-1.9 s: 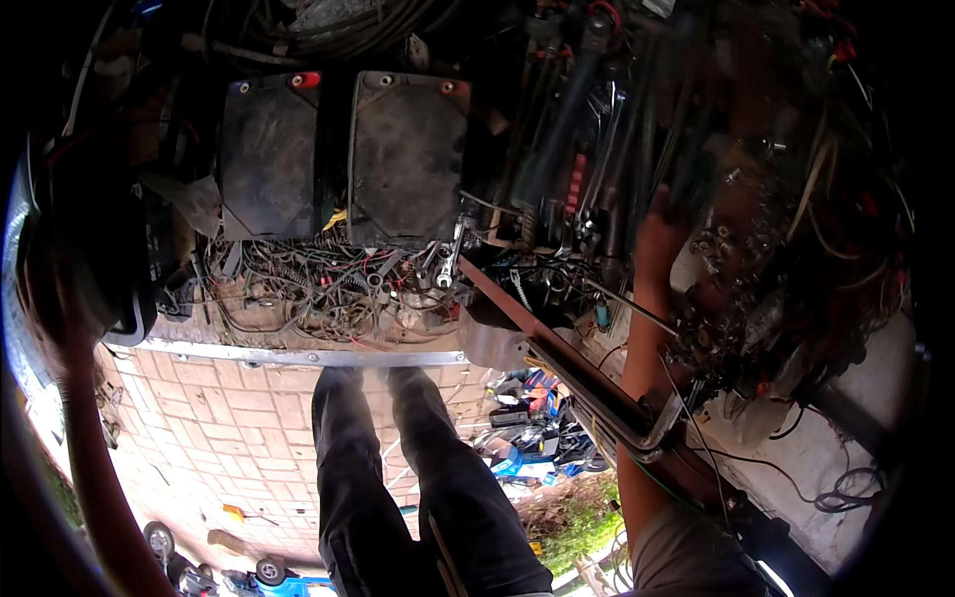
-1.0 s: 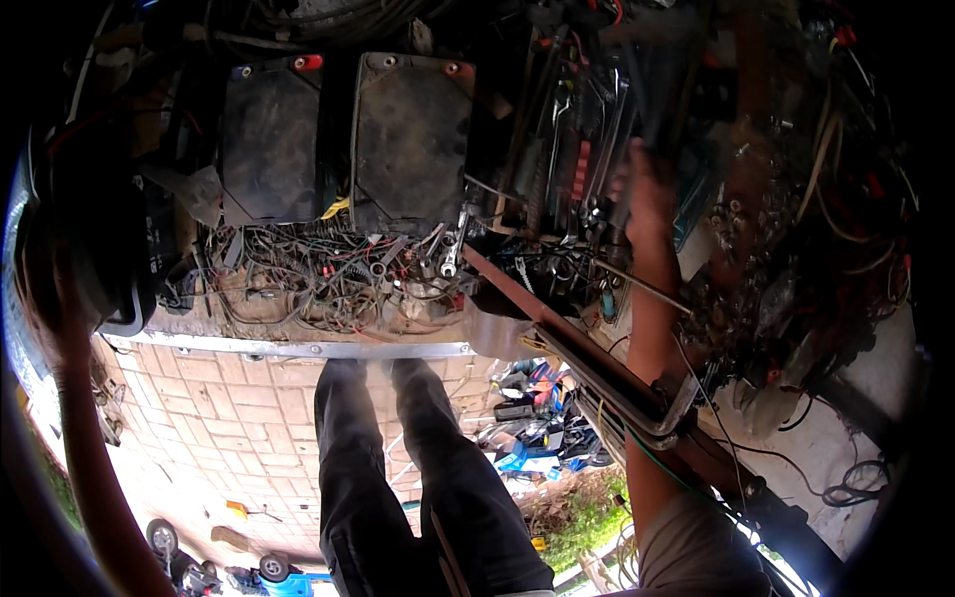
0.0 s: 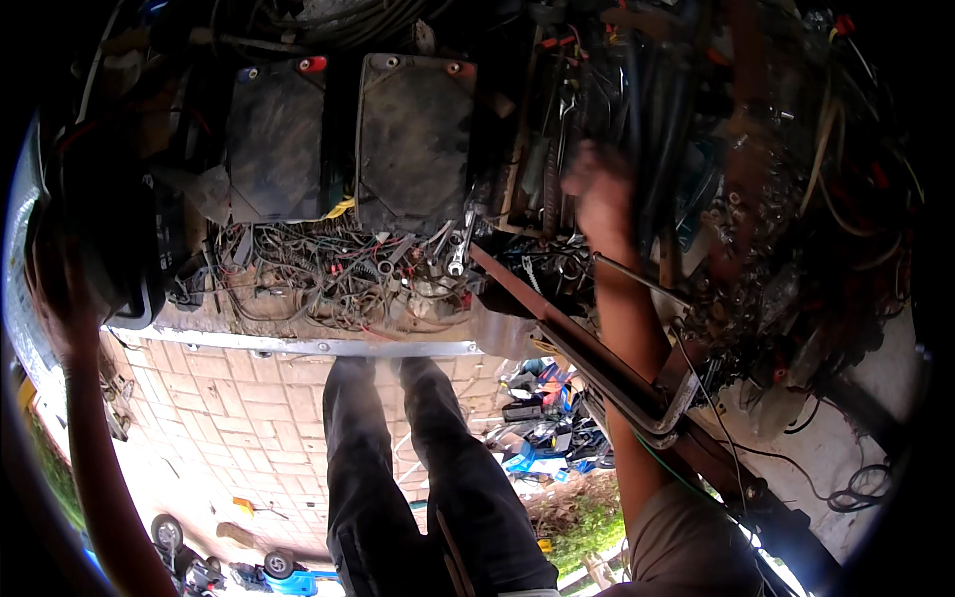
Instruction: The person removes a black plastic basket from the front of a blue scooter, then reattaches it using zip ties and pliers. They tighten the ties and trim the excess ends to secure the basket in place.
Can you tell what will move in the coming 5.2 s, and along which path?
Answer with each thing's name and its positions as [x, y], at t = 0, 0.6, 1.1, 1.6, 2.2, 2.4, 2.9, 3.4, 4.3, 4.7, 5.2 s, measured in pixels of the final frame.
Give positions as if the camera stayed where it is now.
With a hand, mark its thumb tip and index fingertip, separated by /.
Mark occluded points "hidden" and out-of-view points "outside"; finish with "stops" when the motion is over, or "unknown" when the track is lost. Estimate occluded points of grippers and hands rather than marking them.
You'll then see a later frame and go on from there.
silver L-shaped hex key: hidden hidden hidden hidden hidden hidden hidden hidden [104, 425] [198, 502] [213, 532]
left hand: [68, 254]/[64, 226] [85, 209]/[60, 182] [348, 399]/[306, 359] outside/[403, 594] [410, 567]/[418, 559] [362, 550]/[368, 541] [286, 519]/[290, 505] [243, 488]/[249, 468] [318, 569]/[325, 556] [445, 551]/[456, 541] [362, 582]/[363, 576]
right hand: [586, 148]/[580, 146] [619, 183]/[637, 163] [572, 369]/[580, 348] [403, 368]/[402, 345] [427, 366]/[438, 353] [453, 384]/[465, 368] [513, 362]/[522, 350] unknown

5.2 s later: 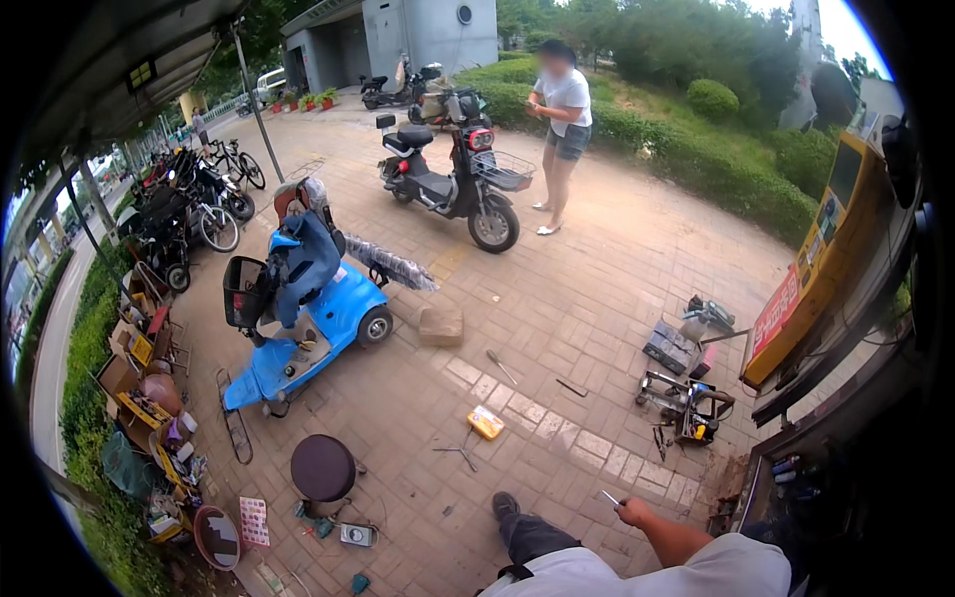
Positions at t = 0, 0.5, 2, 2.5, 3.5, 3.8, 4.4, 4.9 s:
silver L-shaped hex key: [612, 500] [410, 365] [267, 360] [263, 346] [277, 262] [284, 256] [302, 233] [265, 289]
scooter handlebar with black plastic basket: [248, 293] [248, 293] [248, 293] [248, 293] [252, 297] [253, 298] [267, 280] [235, 298]
left hand: [411, 571]/[411, 571] [358, 529]/[363, 536] [240, 364]/[242, 369] [252, 334]/[250, 334] [240, 333]/[245, 333] [243, 333]/[248, 333] stops
right hand: [616, 512]/[618, 512] [418, 372]/[422, 376] [270, 362]/[273, 367] [265, 352]/[268, 355] [282, 270]/[286, 271] [289, 261]/[292, 263] [303, 236]/[307, 233] [273, 350]/[277, 352]

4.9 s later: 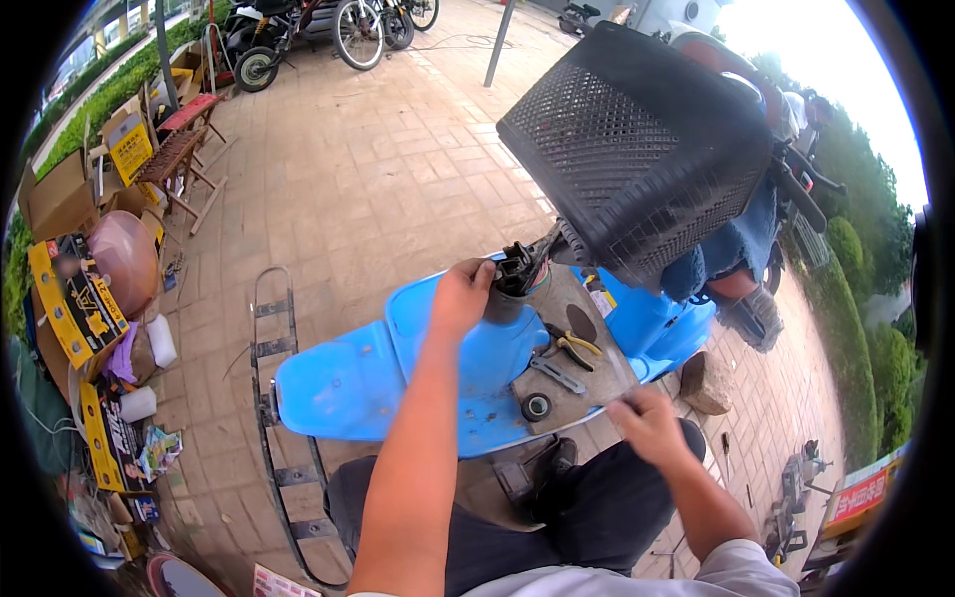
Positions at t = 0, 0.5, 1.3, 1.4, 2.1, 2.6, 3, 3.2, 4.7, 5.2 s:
silver L-shaped hex key: [683, 204] [462, 259] [493, 262] [493, 262] [497, 264] [498, 269] [496, 269] [497, 267] hidden [455, 306]
left hand: [489, 264]/[487, 268] [458, 280]/[452, 287] [481, 258]/[471, 260] [482, 258]/[472, 260] [489, 254]/[470, 255] [488, 268]/[460, 279] [484, 265]/[464, 273] [486, 265]/[462, 273] [449, 323]/[437, 325] [464, 288]/[465, 314]
right hand: [625, 394]/[625, 400] [428, 309]/[425, 310] [500, 410]/[498, 405] [499, 410]/[498, 405] [495, 410]/[494, 403] [495, 409]/[494, 404] [495, 410]/[492, 404] [495, 411]/[492, 405] [451, 345]/[506, 309] [470, 338]/[514, 291]

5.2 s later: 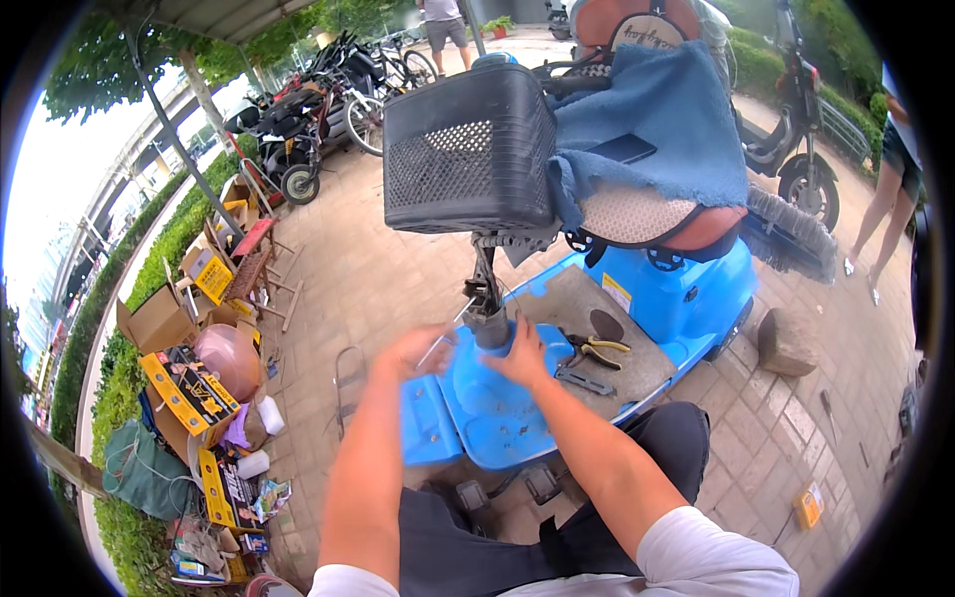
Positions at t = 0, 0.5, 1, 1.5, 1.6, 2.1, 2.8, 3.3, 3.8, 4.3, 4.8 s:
silver L-shaped hex key: [443, 337] [463, 328] [468, 329] [470, 329] [467, 328] [469, 339] [474, 322] [472, 322] [483, 316] [534, 313] [502, 299]
left hand: [447, 322]/[453, 341] [455, 335]/[460, 347] [461, 333]/[469, 346] [461, 334]/[469, 347] [459, 334]/[466, 347] [463, 331]/[476, 344] [473, 330]/[468, 355] [462, 332]/[466, 358] [487, 328]/[506, 345] [542, 315]/[555, 332] [451, 332]/[460, 342]
right hand: [480, 361]/[516, 313] [483, 380]/[514, 326] [483, 381]/[514, 328] [484, 382]/[514, 329] [487, 378]/[515, 330] [492, 319]/[508, 305] [495, 374]/[520, 323] [485, 360]/[513, 331] [488, 345]/[507, 324] [548, 305]/[549, 309] [511, 305]/[521, 304]

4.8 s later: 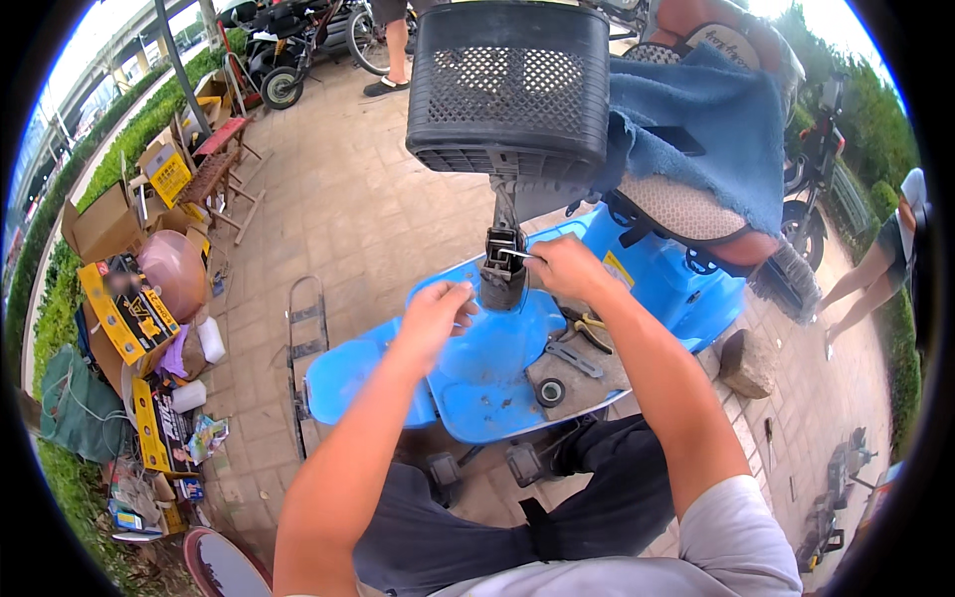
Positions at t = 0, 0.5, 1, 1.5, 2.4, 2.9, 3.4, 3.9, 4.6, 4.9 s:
silver L-shaped hex key: [519, 255] [537, 245] [508, 264] [508, 277] [480, 273] [478, 270] [510, 281] [537, 216] [505, 202] [499, 193]
left hand: [467, 284]/[473, 296] [473, 265]/[474, 264] [490, 238]/[479, 229] [510, 250]/[500, 244] [500, 253]/[494, 243] [499, 256]/[483, 244] [497, 253]/[481, 244] [481, 248]/[474, 243] [509, 188]/[506, 169] [503, 187]/[501, 170]
right hand: [530, 264]/[538, 265] [545, 254]/[552, 257] [515, 285]/[517, 303] [509, 294]/[506, 312] [467, 282]/[448, 291] [465, 279]/[448, 282] [514, 290]/[506, 305] [552, 239]/[556, 235] [500, 230]/[509, 228] [500, 235]/[510, 238]

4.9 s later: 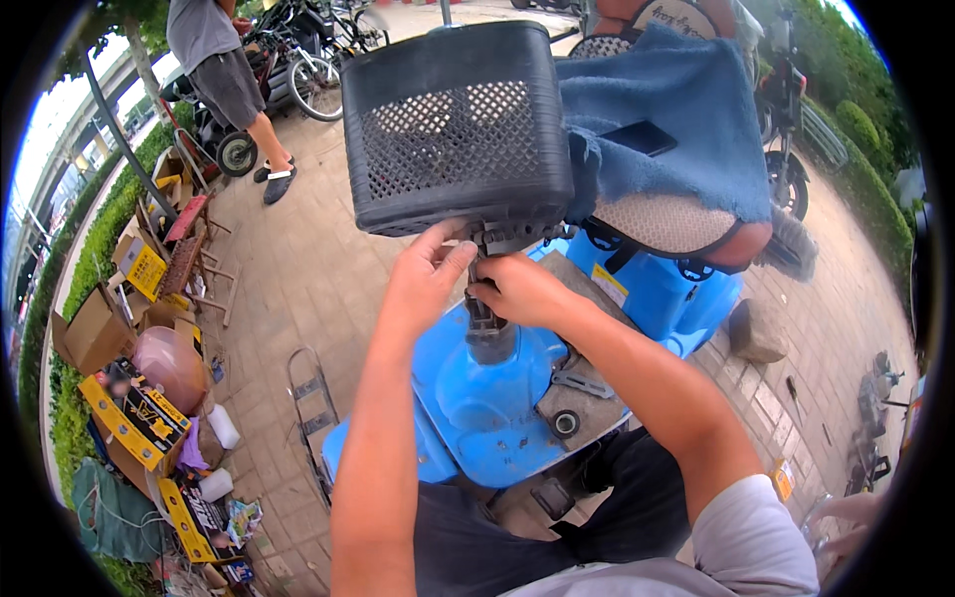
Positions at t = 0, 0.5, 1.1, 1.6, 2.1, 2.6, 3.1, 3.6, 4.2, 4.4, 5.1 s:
silver L-shaped hex key: [469, 251] [459, 240] hidden hidden hidden hidden hidden hidden [449, 243] hidden hidden
left hand: [470, 249]/[466, 227] [476, 239]/[463, 235] [485, 224]/[472, 232] [458, 218]/[475, 224] [458, 220]/[478, 217] [450, 226]/[466, 231] [478, 225]/[477, 226] [472, 236]/[465, 224] [435, 234]/[451, 225] [481, 240]/[482, 229] [425, 233]/[428, 231]
right hand: [479, 292]/[491, 291] [491, 283]/[487, 278] [470, 266]/[470, 267] [478, 270]/[474, 256] [477, 270]/[483, 265] [476, 284]/[478, 277] [473, 282]/[474, 274] [471, 276]/[471, 272] [464, 292]/[469, 282] [468, 278]/[470, 269] [456, 286]/[460, 276]

